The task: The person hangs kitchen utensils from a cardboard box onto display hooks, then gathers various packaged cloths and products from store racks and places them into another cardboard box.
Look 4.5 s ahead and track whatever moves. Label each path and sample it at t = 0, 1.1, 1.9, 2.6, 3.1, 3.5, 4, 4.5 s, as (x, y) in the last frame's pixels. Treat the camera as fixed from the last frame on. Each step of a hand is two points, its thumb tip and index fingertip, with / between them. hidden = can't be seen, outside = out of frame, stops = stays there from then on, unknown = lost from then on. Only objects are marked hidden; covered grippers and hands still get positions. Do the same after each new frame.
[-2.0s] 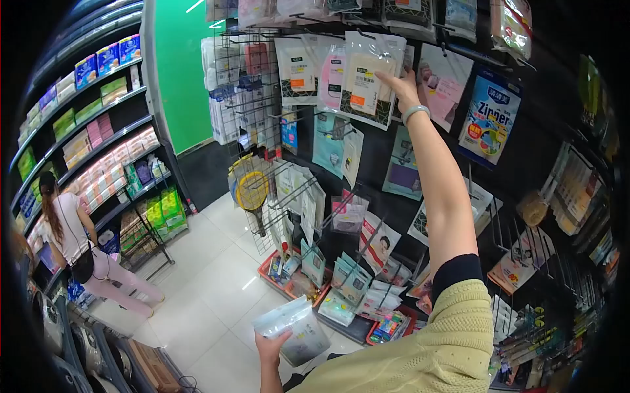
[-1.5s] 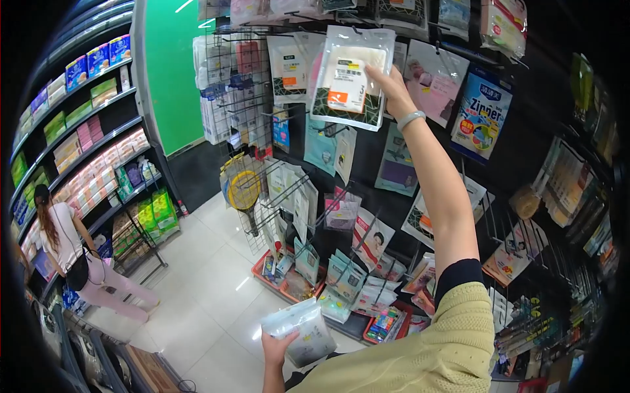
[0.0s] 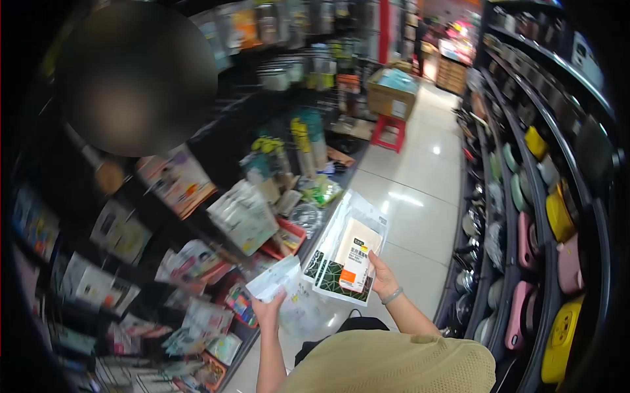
stack of pale blue and white packets: (288, 297) (406, 126) (402, 82) (399, 71) (391, 76) stops
stack of beige cloth packets with orange labels: (350, 252) (452, 131) (443, 87) (428, 69) (410, 71) (407, 81) (403, 87) (407, 88)
left hand: (283, 294)/(264, 283) (407, 120)/(398, 112) (404, 80)/(397, 75) (400, 65)/(397, 62) (391, 69)/(386, 69) (392, 78)/(388, 70) (392, 82)/(386, 73) (391, 94)/(385, 89)
right hand: (370, 251)/(357, 247) (451, 142)/(455, 141) (443, 92)/(446, 94) (429, 74)/(432, 75) (412, 75)/(412, 76) (408, 83)/(410, 86) (403, 92)/(414, 95) (397, 96)/(394, 93)

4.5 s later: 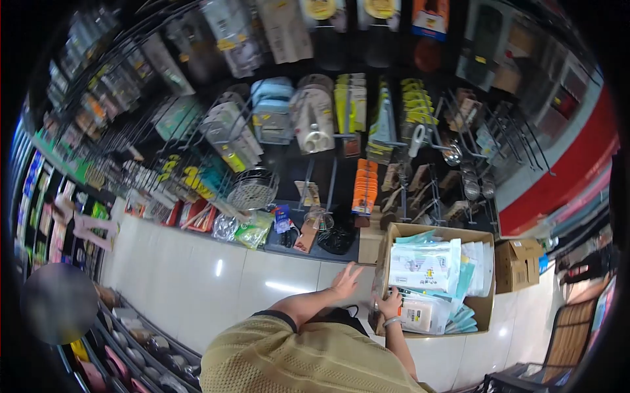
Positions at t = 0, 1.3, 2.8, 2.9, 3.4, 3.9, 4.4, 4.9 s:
left hand: (356, 283)/(361, 266) (218, 332)/(222, 334) (157, 302)/(159, 302) (150, 293)/(152, 294) (139, 281)/(140, 282) (125, 281)/(124, 282) (112, 257)/(113, 258) (105, 243)/(106, 244)
right hand: (372, 297)/(394, 287) (211, 296)/(207, 275) (145, 252)/(143, 239) (140, 246)/(140, 233) (125, 236)/(125, 225) (114, 224)/(115, 217) (104, 223)/(105, 221) (98, 209)/(100, 212)

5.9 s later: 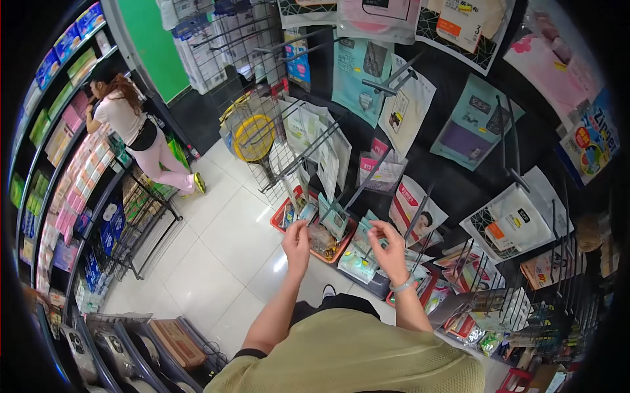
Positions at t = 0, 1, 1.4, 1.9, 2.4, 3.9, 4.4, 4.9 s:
small pink-topped purple packet: (380, 171) (379, 163) (381, 160) (351, 230) (362, 315) outside outside outside
left hand: (306, 227)/(307, 223) (368, 165)/(368, 147) (368, 168)/(368, 167) (339, 207)/(344, 205) (368, 294)/(371, 296) outside unknown
right hand: (372, 234)/(374, 225) (351, 255)/(350, 259) (338, 270)/(337, 273) (318, 274)/(318, 277) (357, 330)/(390, 337) outside unknown

